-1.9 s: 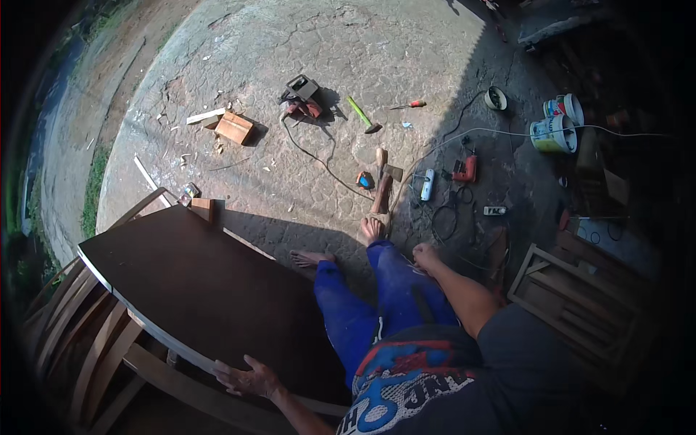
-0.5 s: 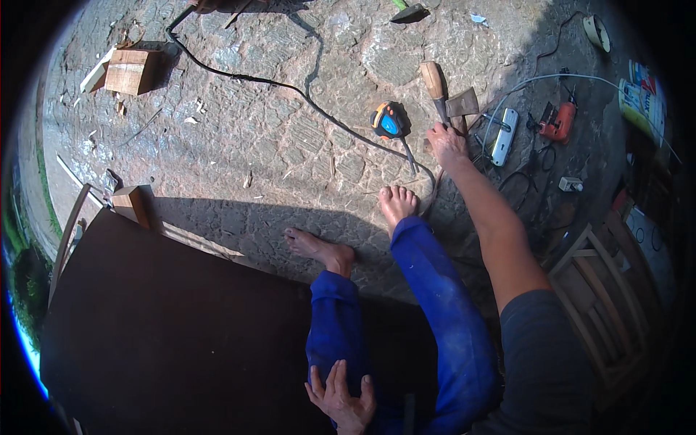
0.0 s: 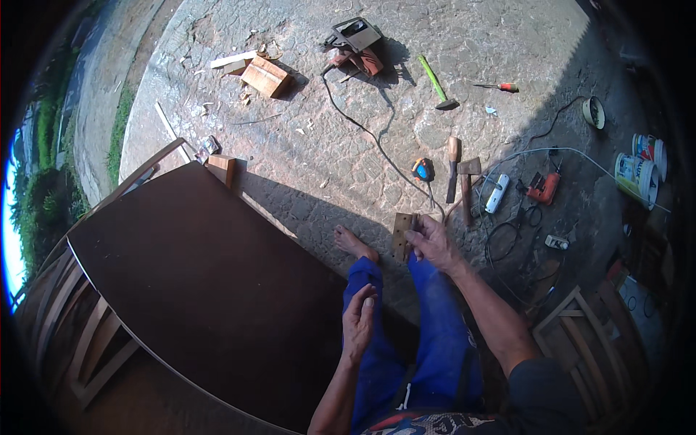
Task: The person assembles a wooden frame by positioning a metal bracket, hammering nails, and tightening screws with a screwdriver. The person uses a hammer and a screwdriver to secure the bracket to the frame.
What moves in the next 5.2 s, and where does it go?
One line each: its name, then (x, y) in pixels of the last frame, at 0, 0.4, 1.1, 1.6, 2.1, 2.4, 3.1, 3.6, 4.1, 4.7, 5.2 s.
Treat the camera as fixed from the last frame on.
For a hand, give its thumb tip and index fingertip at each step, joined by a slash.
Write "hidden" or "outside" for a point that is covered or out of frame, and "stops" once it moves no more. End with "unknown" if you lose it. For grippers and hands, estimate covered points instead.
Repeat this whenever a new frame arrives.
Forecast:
dark metal hinge: (405, 235) (277, 362) (161, 362) (118, 324) (115, 280) (114, 277) (118, 273) (123, 273) (119, 281) (107, 284) (107, 284)
left hand: (369, 298)/(370, 285) (281, 379)/(290, 338) (177, 383)/(174, 366) (137, 343)/(132, 325) (130, 296)/(123, 288) (134, 288)/(124, 282) (123, 266)/(128, 266) (119, 265)/(125, 264) (118, 273)/(125, 266) (104, 305)/(98, 293) (289, 294)/(289, 273)
right hand: (405, 233)/(409, 233) (264, 368)/(272, 331) (154, 350)/(159, 341) (115, 324)/(118, 309) (116, 282)/(119, 267) (113, 281)/(115, 267) (117, 278)/(121, 265) (129, 270)/(139, 260) (119, 277)/(132, 271) (185, 239)/(200, 225) (449, 289)/(447, 289)

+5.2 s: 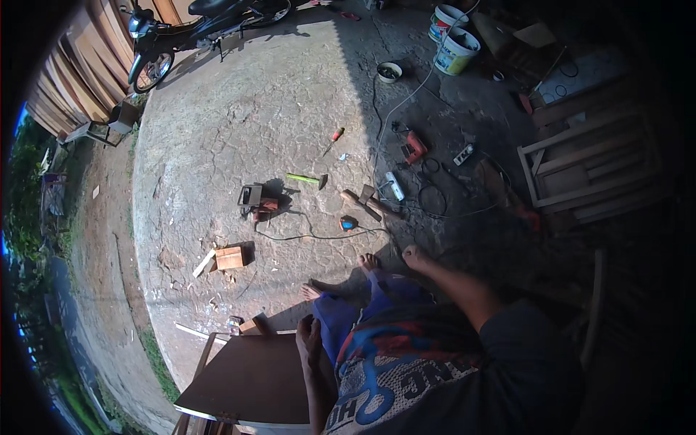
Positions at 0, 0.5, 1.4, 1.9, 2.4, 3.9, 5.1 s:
metal door handle with plate: (395, 186) (395, 186) (395, 186) (395, 186) (393, 189) (380, 196) (380, 196)
left hand: (316, 320)/(312, 316) (328, 276)/(324, 275) (403, 278)/(387, 273) (380, 241)/(370, 236) (360, 190)/(355, 180) (378, 183)/(372, 171) (382, 184)/(376, 172)
right hand: (401, 253)/(403, 255) (441, 289)/(441, 290) (436, 249)/(438, 239) (425, 219)/(425, 216) (394, 192)/(396, 185) (419, 170)/(416, 168) (414, 171)/(410, 169)

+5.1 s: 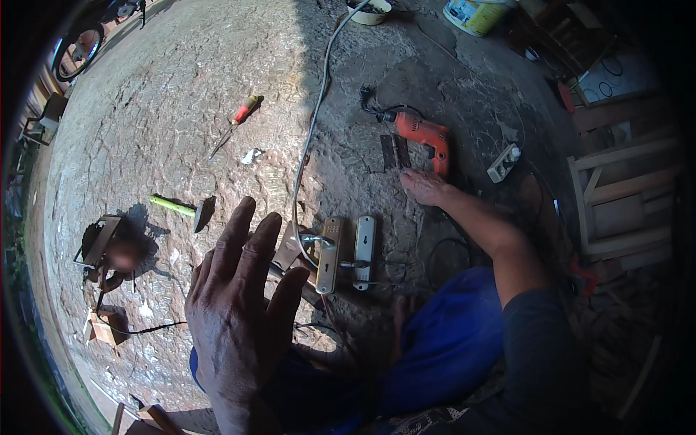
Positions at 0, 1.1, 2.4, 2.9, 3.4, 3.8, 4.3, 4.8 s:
green-handled hammer: (182, 208) (182, 208) (182, 208) (182, 208) (172, 208) (218, 139) (202, 262) hidden
red-handled screwdriver: (238, 121) (238, 121) (238, 121) (238, 121) (238, 121) (247, 128) (140, 275) hidden
bunch of small screws: hidden hidden (263, 159) (117, 325) hidden hidden hidden hidden
left hand: (298, 274)/(270, 221) (302, 280)/(280, 225) (215, 180)/(236, 162) (83, 309)/(80, 280) (91, 367)/(82, 341) (104, 390)/(98, 362) (208, 362)/(213, 342) unknown
right hand: (413, 187)/(406, 182) (391, 174)/(388, 170) (290, 170)/(273, 148) (254, 207)/(252, 202) (197, 203)/(192, 191) (231, 147)/(235, 139) (268, 272)/(263, 270) unknown

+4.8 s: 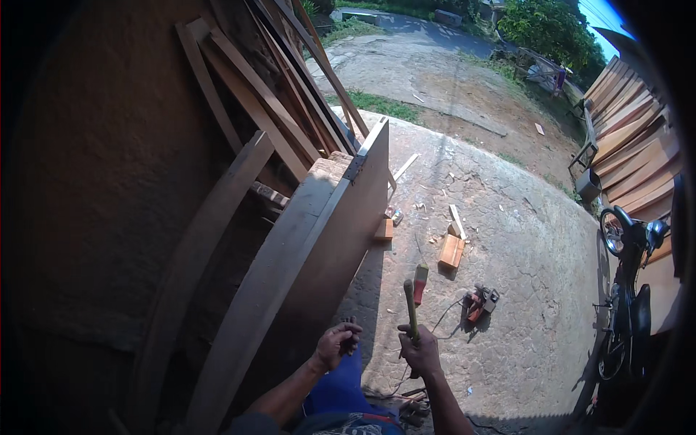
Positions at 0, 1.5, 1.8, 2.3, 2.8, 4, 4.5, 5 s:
green-handled hammer: (413, 324) (402, 161) (387, 163) (380, 162) (378, 164) (384, 168) (332, 144) (348, 146)
red-handled screwdriver: (420, 289) (314, 204) stops
left hand: (351, 329)/(359, 330) (303, 247)/(292, 255) (306, 248)/(297, 251) (303, 252)/(298, 253) (300, 259)/(298, 263) (311, 245)/(299, 248) (336, 191)/(342, 186) (344, 189)/(351, 187)
right hand: (400, 337)/(401, 330) (401, 191)/(398, 193) (390, 191)/(388, 194) (384, 189)/(383, 190) (383, 192)/(382, 193) (387, 198)/(387, 201) (347, 189)/(345, 182) (354, 187)/(358, 188)

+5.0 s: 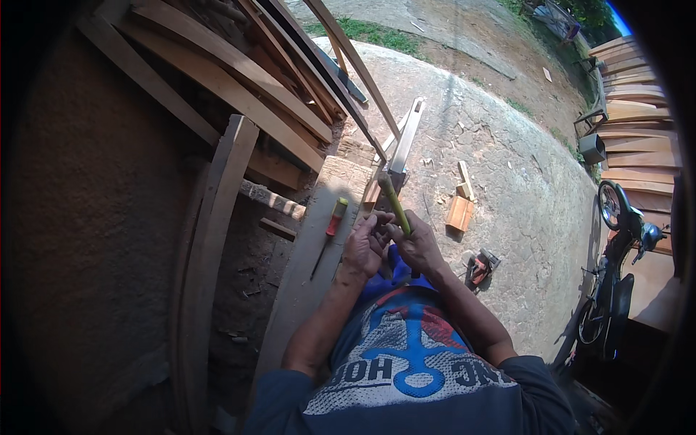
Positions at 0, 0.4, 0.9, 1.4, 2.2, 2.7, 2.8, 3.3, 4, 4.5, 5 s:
green-handled hammer: (400, 216) (430, 181) (444, 172) (454, 174) (427, 178) (423, 197) (419, 203) (451, 210) (431, 186) (416, 191) (419, 190)
left hand: (370, 216)/(379, 214) (386, 184)/(376, 194) (390, 190)/(376, 199) (391, 186)/(382, 185) (393, 186)/(388, 172) (396, 192)/(406, 205) (396, 194)/(405, 204) (384, 188)/(371, 202) (388, 191)/(375, 202) stops
right hand: (388, 226)/(391, 222) (414, 188)/(410, 186) (425, 166)/(426, 183) (430, 163)/(427, 156) (405, 173)/(403, 173) (400, 201)/(404, 200) (401, 204)/(407, 203) (440, 199)/(439, 197) (427, 208)/(436, 180) (422, 209)/(411, 176) (424, 207)/(414, 172)

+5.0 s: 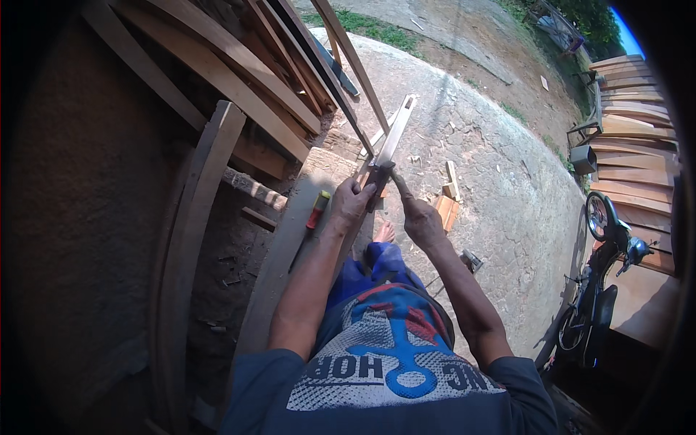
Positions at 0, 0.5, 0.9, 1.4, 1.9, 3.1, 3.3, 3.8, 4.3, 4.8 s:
green-handled hammer: (403, 191) (401, 190) (400, 192) (419, 198) (413, 196) (394, 184) (397, 179) (412, 185) (415, 186) (406, 176)
left hand: (375, 187)/(359, 198) (374, 190)/(358, 201) (374, 191)/(360, 201) (374, 190)/(371, 196) (355, 173)/(359, 183) (366, 186)/(374, 182) (367, 177)/(379, 175) (375, 179)/(371, 178) stops
right hand: (408, 209)/(400, 173) (406, 210)/(398, 175) (403, 210)/(396, 176) (412, 199)/(414, 184) (397, 203)/(401, 199) (376, 186)/(373, 183) (376, 177)/(374, 178) (398, 172)/(398, 172) (402, 175)/(401, 175) (388, 171)/(388, 171)

